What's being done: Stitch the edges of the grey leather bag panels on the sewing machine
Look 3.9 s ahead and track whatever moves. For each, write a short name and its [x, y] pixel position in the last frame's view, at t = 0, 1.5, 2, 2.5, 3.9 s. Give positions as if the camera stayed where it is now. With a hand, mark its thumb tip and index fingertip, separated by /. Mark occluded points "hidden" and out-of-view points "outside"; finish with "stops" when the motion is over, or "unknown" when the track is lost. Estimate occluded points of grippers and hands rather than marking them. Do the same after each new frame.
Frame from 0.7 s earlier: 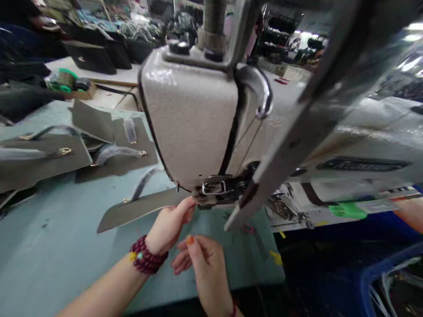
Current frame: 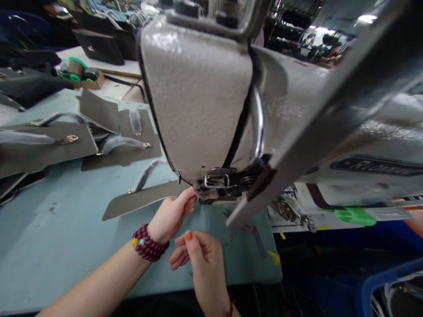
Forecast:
grey leather bag panel with wrapped handle: [147, 199] [145, 239] [144, 241] [156, 260] [195, 260]
left hand: [197, 187]/[185, 204] [192, 161]/[188, 156] unknown
right hand: [190, 228]/[175, 247] [185, 194]/[179, 219] [185, 194]/[181, 216] [191, 200]/[190, 220] [199, 199]/[203, 217]

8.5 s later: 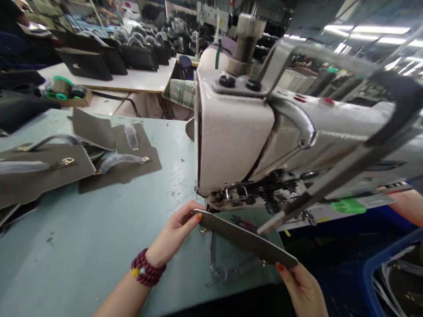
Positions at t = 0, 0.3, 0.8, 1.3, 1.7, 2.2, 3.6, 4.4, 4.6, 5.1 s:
grey leather bag panel with wrapped handle: [241, 240] [241, 243] [230, 259] [234, 268] [263, 295] [269, 266] [271, 276] [254, 267] [259, 267] [261, 265]
pink thread snips: [245, 225] [245, 225] [245, 225] [245, 225] [245, 225] hidden [330, 273] [315, 305] [313, 304] [312, 302]
left hand: [199, 215]/[204, 211] [197, 217]/[202, 210] [197, 206]/[200, 198] [209, 279]/[216, 244] [277, 307]/[285, 310] [258, 265]/[252, 260] [281, 283]/[270, 285] [262, 291]/[266, 289] [267, 298]/[275, 294] [268, 299]/[283, 297]
right hand: [277, 266]/[271, 258] [279, 275]/[270, 262] unknown

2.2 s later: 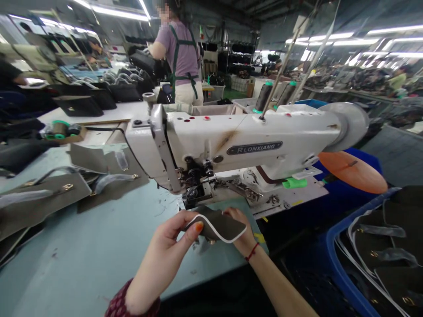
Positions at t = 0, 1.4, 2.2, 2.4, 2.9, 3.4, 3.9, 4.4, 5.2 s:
grey leather bag panel with wrapped handle: [213, 225] [212, 230] [204, 229] [206, 228] [207, 226] [209, 226] [211, 225] stops
pink thread snips: hidden [243, 216] [235, 237] [234, 238] [234, 238] [236, 239] [238, 239] stops
left hand: [201, 222]/[204, 225] [215, 231]/[213, 237] [209, 243]/[212, 241] [212, 246]/[215, 241] [213, 246]/[218, 240] [217, 247]/[223, 241] [218, 245]/[222, 241] [213, 243]/[217, 238] [216, 242]/[219, 239]
right hand: [224, 219]/[220, 218] [243, 211]/[229, 230] [220, 241]/[220, 243] [222, 241]/[222, 247] [221, 244]/[224, 248] [224, 244]/[226, 249] [225, 241]/[226, 250] [226, 239]/[227, 249] [224, 239]/[224, 244]

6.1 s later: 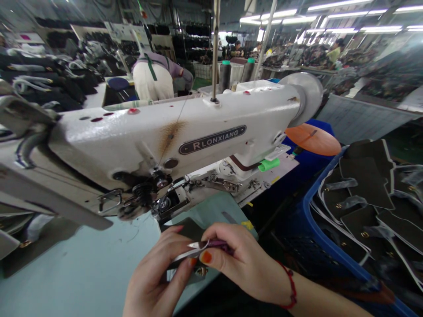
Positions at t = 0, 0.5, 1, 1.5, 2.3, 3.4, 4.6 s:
grey leather bag panel with wrapped handle: [188, 238] [189, 237] [189, 237] [188, 237] [189, 235] [206, 236] [159, 274]
pink thread snips: [213, 245] [216, 247] [215, 245] [214, 247] [215, 244] [240, 224] outside
left hand: [191, 258]/[197, 254] [193, 258]/[201, 256] [192, 259]/[199, 256] [193, 257]/[199, 255] [197, 257]/[201, 254] [197, 221]/[201, 214] outside/[139, 293]
right hand: [197, 260]/[202, 255] [201, 259]/[204, 257] [201, 255]/[204, 259] [202, 251]/[205, 259] [203, 250]/[204, 255] [218, 236]/[221, 230] outside

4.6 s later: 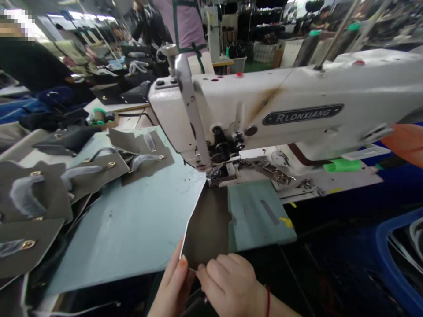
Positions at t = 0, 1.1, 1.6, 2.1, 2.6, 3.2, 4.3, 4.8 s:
grey leather bag panel with wrapped handle: [208, 225] hidden [159, 203] [163, 206] [144, 183] [185, 194] [180, 165] [180, 165]
grey leather bag panel with wrapped handle: [147, 165] [147, 165] [147, 165] [147, 165] [147, 165] [147, 165] [121, 240] [206, 275]
pink thread snips: [198, 272] [245, 199] [255, 202] stops
right hand: [205, 274]/[200, 271] [246, 202]/[241, 197] [204, 193]/[206, 191] [208, 187]/[210, 196] [206, 201]/[201, 202] [190, 199]/[193, 204] [184, 221]/[189, 202] [240, 268]/[233, 265]

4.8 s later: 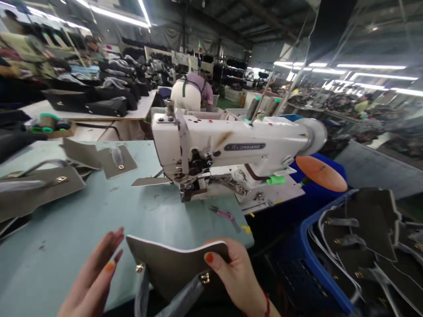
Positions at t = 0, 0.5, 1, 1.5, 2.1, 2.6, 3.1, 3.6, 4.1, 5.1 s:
grey leather bag panel with wrapped handle: [177, 271] [198, 275] [200, 273] [170, 278] [156, 234] [154, 200] [165, 199] [166, 197] stops
right hand: [206, 253]/[201, 257] [238, 242]/[234, 238] [237, 240]/[235, 241] [206, 256]/[231, 266] [164, 244]/[163, 252] [170, 212]/[170, 230] [180, 192]/[174, 208] [181, 191]/[174, 206] [179, 193]/[175, 206] [178, 195]/[173, 209]

